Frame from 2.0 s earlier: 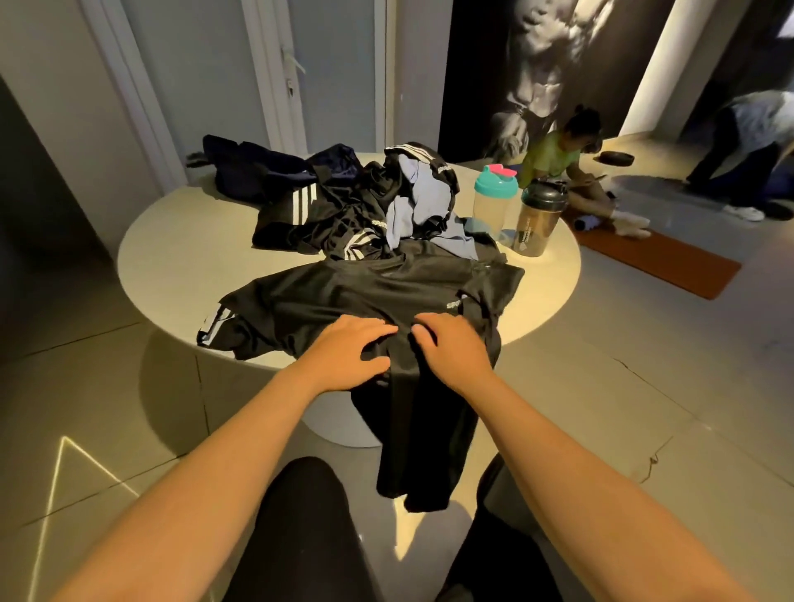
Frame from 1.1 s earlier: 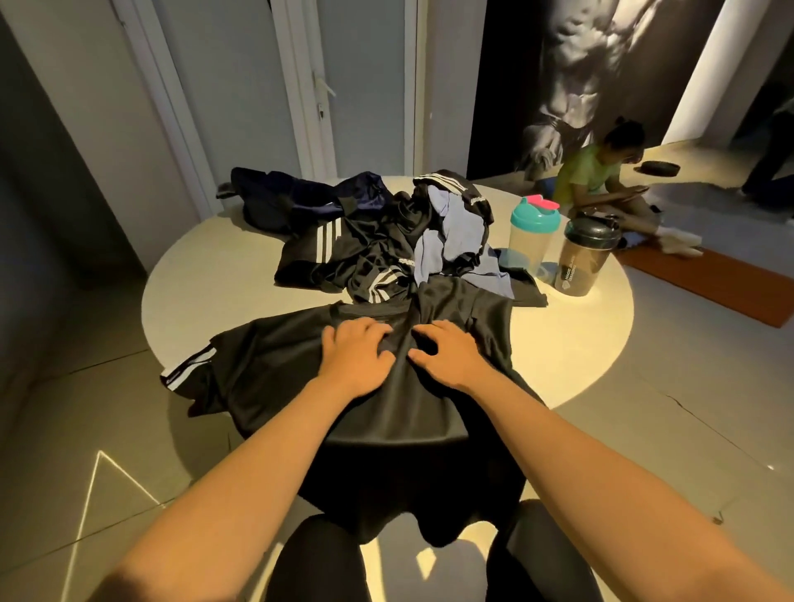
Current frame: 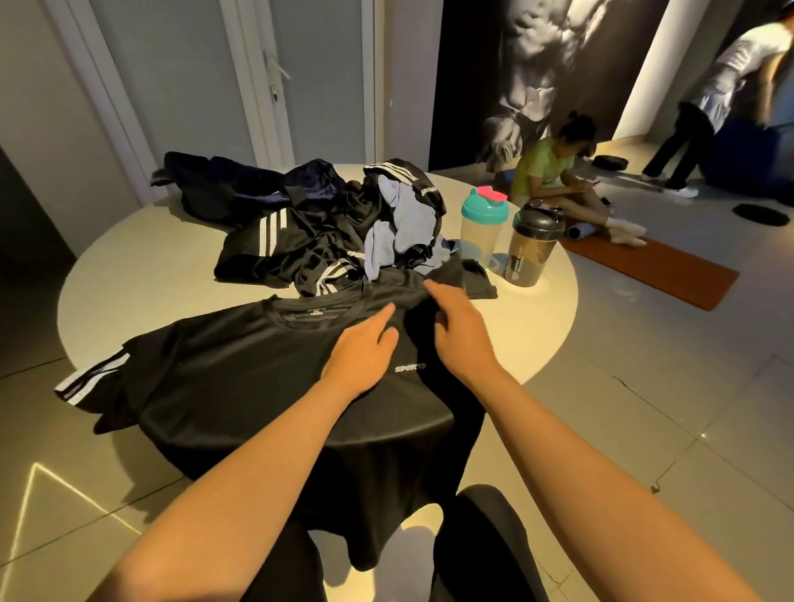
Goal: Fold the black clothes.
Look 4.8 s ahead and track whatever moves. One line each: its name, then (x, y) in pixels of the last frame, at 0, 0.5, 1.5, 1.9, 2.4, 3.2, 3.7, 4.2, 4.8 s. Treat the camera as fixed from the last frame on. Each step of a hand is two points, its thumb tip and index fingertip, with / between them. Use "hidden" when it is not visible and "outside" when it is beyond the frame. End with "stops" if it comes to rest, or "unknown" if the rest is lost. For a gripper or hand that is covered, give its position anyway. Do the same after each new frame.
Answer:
black T-shirt with white-striped sleeves: (316, 372) (319, 375) (359, 380) (338, 383) (331, 407) (360, 382) (366, 387) (370, 393) (356, 404)
left hand: (392, 328)/(389, 303) (395, 340)/(392, 321) (358, 332)/(350, 319) (292, 334)/(290, 306) (206, 362)/(186, 332) (255, 359)/(229, 325) (248, 355)/(246, 333) (258, 349)/(276, 372) (314, 349)/(320, 339)
right hand: (441, 322)/(429, 281) (401, 355)/(401, 330) (421, 337)/(425, 325) (367, 351)/(364, 334) (293, 359)/(287, 341) (294, 325)/(293, 312) (307, 338)/(296, 335) (332, 352)/(305, 354) (336, 348)/(340, 350)

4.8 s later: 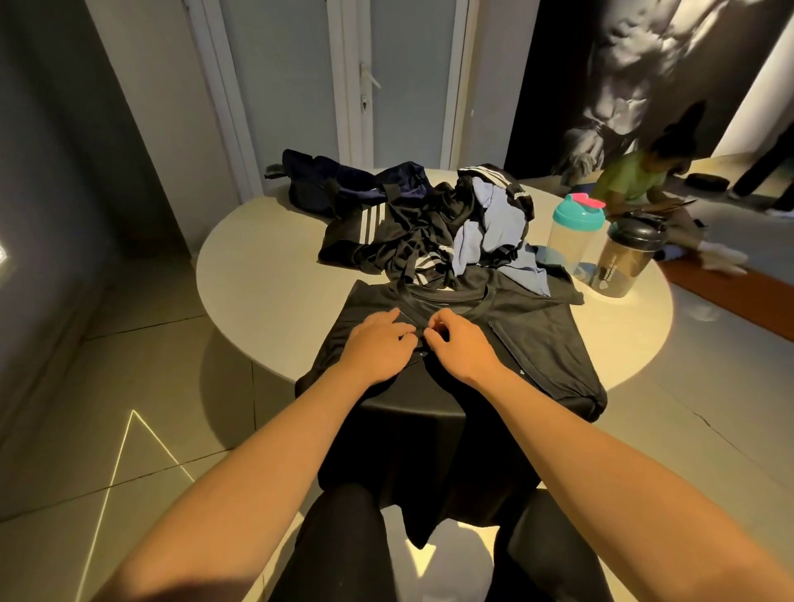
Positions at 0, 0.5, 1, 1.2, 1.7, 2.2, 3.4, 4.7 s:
black T-shirt with white-striped sleeves: (440, 385) (446, 383) (448, 383) (450, 381) (438, 271) (435, 328) (434, 333) (442, 344)
left hand: (408, 329)/(411, 322) (391, 322)/(407, 299) (419, 309)/(406, 276) (411, 304)/(410, 293) (400, 158)/(409, 141) (397, 284)/(397, 268) (392, 345)/(395, 327) (422, 354)/(421, 371)
right hand: (428, 331)/(430, 334) (495, 324)/(481, 307) (494, 314)/(494, 294) (494, 311)/(487, 307) (484, 166)/(472, 157) (483, 264)/(475, 258) (479, 343)/(482, 344) (479, 363)/(480, 347)

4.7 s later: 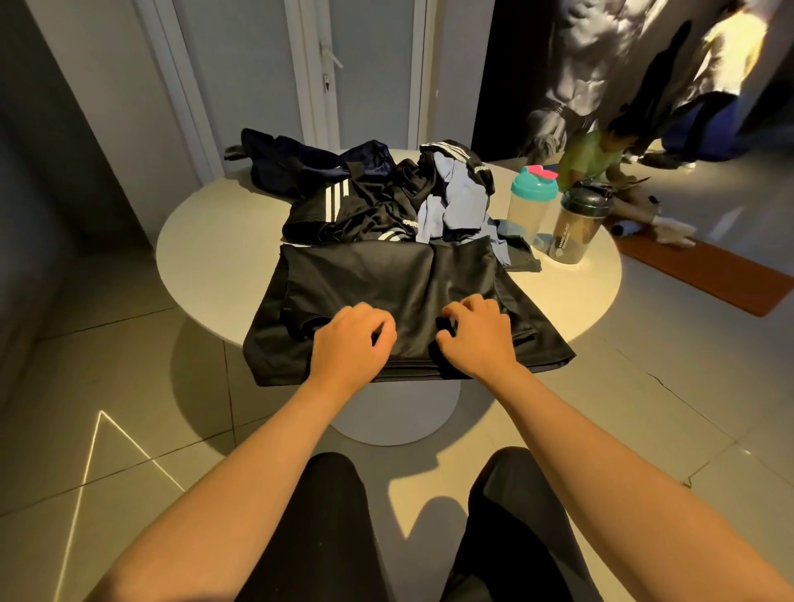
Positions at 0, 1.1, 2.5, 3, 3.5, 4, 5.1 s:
black T-shirt with white-striped sleeves: (407, 310) (403, 325) (391, 309) (367, 318) (381, 320) (391, 320) (380, 298)
left hand: (387, 319)/(388, 336) (380, 284)/(370, 270) (456, 269)/(461, 270) (325, 239)/(338, 251) (362, 293)/(352, 283) (361, 293)/(366, 285) (336, 303)/(328, 277)
right hand: (443, 327)/(444, 313) (432, 287)/(444, 270) (507, 289)/(510, 254) (359, 273)/(349, 228) (388, 302)/(405, 286) (404, 282)/(405, 283) (349, 319)/(335, 314)

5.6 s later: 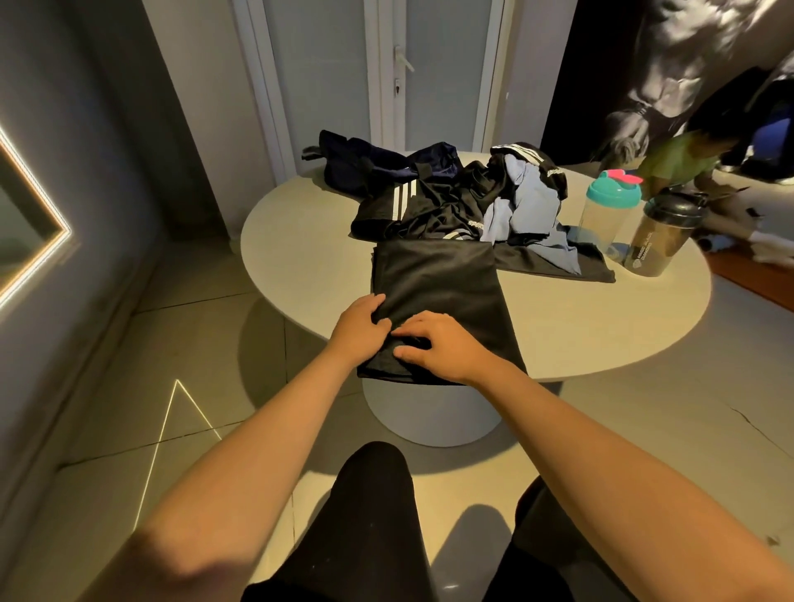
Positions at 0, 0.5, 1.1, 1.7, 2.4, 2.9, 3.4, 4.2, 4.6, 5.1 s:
black T-shirt with white-striped sleeves: (437, 304) (424, 312) (427, 331) (458, 332) (470, 283) (474, 289) (467, 290) (368, 265) (308, 247) (295, 230)
left hand: (384, 317)/(382, 293) (387, 298)/(377, 275) (390, 269)/(382, 259) (442, 248)/(452, 212) (430, 289)/(449, 270) (465, 320)/(467, 300) (459, 322)/(464, 312) (362, 282)/(362, 271) (314, 275)/(309, 259) (318, 254)/(311, 240)
right hand: (396, 346)/(393, 330) (413, 308)/(423, 292) (444, 269)/(449, 265) (493, 259)/(502, 226) (524, 286)/(498, 270) (508, 303)/(509, 296) (507, 306)/(511, 301) (394, 289)/(389, 284) (353, 270)/(347, 259) (353, 259)/(352, 267)

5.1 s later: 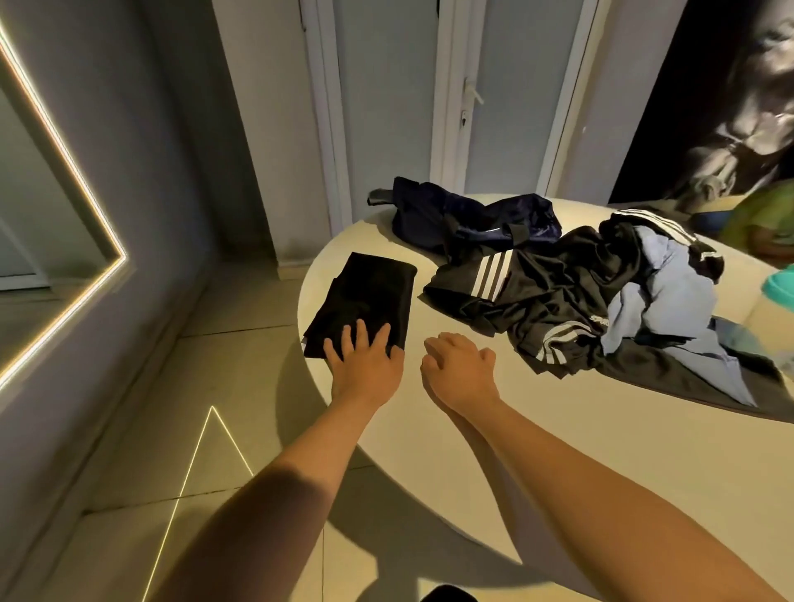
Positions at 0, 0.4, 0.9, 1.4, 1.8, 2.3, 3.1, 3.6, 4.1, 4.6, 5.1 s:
black shorts with white stripes: (524, 300) (525, 294) (544, 311) (560, 355) (572, 404) (613, 496) (658, 582) outside (621, 586) (615, 574) (588, 550)
left hand: (392, 343)/(384, 320) (459, 346)/(460, 321) (512, 362)/(501, 314) (594, 424)/(585, 445) (578, 418)/(563, 401) (576, 427)/(543, 380) (623, 477)/(647, 457) (636, 454)/(650, 439) (559, 427)/(551, 414) (562, 386)/(554, 376) (587, 325)/(572, 319)
right hand: (437, 353)/(432, 360) (492, 318)/(491, 300) (595, 361)/(594, 361) (631, 377)/(607, 376) (627, 476)/(635, 494) (657, 479)/(694, 512) (690, 470)/(676, 420) (678, 485)/(665, 438) (734, 486)/(736, 462) (769, 455)/(760, 417) (672, 440)/(747, 455)

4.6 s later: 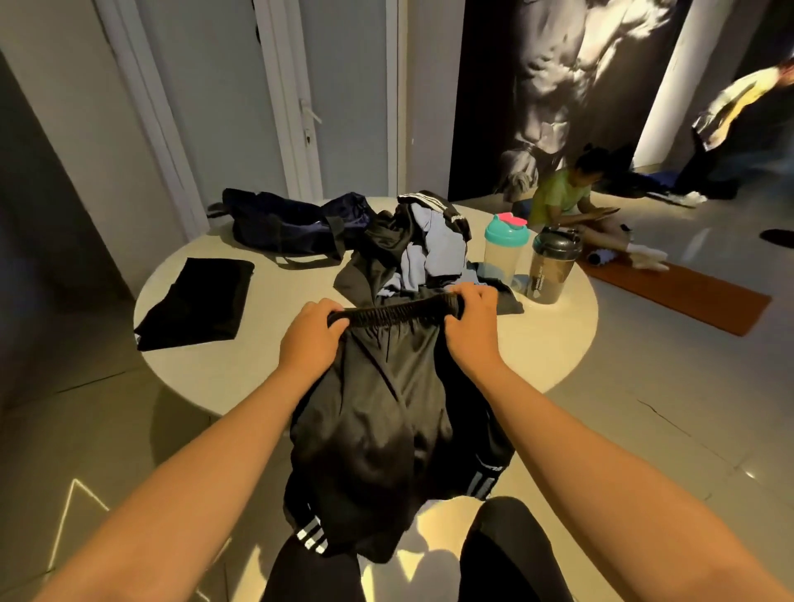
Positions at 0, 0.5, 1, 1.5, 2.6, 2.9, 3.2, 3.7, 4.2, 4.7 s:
black shorts with white stripes: (391, 428) (365, 415) (388, 442) (398, 414) (394, 447) (391, 444) (390, 425) (376, 418) (382, 443) (384, 450)
left hand: (344, 316)/(341, 312) (338, 265)/(333, 264) (369, 356)/(363, 351) (358, 298)/(334, 306) (341, 359)/(333, 355) (332, 336)/(332, 339) (316, 307)/(337, 308) (303, 284)/(331, 290) (320, 341)/(334, 338) (382, 366)/(382, 352)
right hand: (456, 323)/(448, 302) (413, 332)/(440, 324) (435, 348)/(443, 331) (463, 283)/(457, 289) (465, 355)/(462, 342) (456, 357)/(444, 347) (455, 321)/(438, 305) (451, 294)/(434, 278) (446, 354)/(429, 346) (414, 364)/(418, 358)

